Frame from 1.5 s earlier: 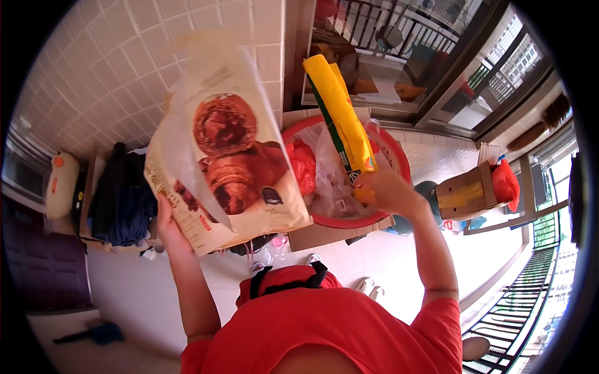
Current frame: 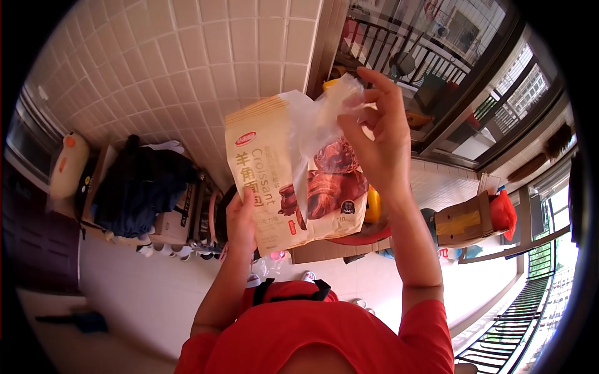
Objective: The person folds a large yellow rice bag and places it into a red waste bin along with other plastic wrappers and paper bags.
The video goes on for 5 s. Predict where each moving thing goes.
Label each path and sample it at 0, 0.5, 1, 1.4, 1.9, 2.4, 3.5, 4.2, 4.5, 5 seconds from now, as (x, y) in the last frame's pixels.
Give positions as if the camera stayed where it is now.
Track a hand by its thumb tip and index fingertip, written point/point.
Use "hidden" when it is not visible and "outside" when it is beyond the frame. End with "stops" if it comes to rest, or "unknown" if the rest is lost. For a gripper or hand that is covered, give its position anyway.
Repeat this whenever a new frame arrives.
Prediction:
torn cream croissant bag: (295, 173) (298, 168) (304, 166) (303, 163) (308, 167) (301, 162) (227, 163) (157, 177) (165, 182) (162, 185)
folded yellow rice bag: (373, 204) (373, 204) (373, 204) (373, 204) (373, 204) (373, 204) (373, 204) (373, 204) (359, 147) (443, 110)
left hand: (247, 188)/(260, 180) (244, 187)/(259, 177) (243, 182)/(260, 173) (241, 183)/(257, 172) (247, 186)/(264, 175) (249, 191)/(266, 181) (161, 218)/(182, 190) (119, 239)/(125, 211) (126, 241)/(131, 216) (125, 246)/(127, 223)
right hand: (347, 119)/(357, 85) (335, 106)/(349, 83) (309, 175)/(305, 161) (303, 189)/(294, 182) (313, 138)/(318, 132) (298, 169)/(299, 162) (233, 242)/(231, 222) (370, 177)/(379, 149) (347, 161)/(366, 139) (444, 110)/(448, 107)

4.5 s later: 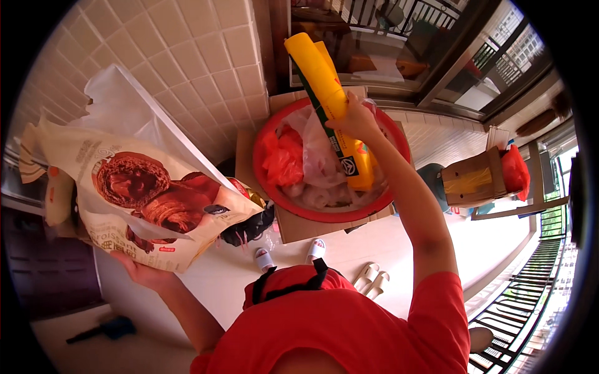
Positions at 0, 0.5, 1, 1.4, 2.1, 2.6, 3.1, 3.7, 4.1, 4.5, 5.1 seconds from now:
torn cream croissant bag: (145, 182) (144, 186) (148, 185) (147, 189) (155, 186) (162, 181) (324, 125) (319, 140) stops
folded yellow rice bag: (329, 108) (430, 48) (401, 61) (353, 80) (317, 113) (317, 113) hidden hidden hidden hidden hidden
crumpled red plastic bag: (283, 156) (283, 156) (283, 156) (283, 156) (286, 152) (284, 139) hidden hidden hidden hidden hidden
left hand: (112, 254)/(115, 228) (114, 258)/(114, 234) (117, 260)/(119, 234) (117, 263)/(120, 238) (120, 260)/(123, 237) (123, 254)/(129, 227) (256, 134)/(267, 122) (206, 242)/(211, 235) (255, 304)/(245, 294) (232, 306)/(227, 293) (266, 310)/(266, 296)
right hand: (328, 123)/(348, 96) (432, 52)/(437, 48) (402, 70)/(406, 63) (356, 95)/(359, 82) (300, 163)/(283, 146) (297, 154)/(285, 119) (382, 133)/(381, 117) (439, 223)/(438, 222) (347, 259)/(344, 255) (388, 293)/(387, 290) (356, 353)/(358, 350)

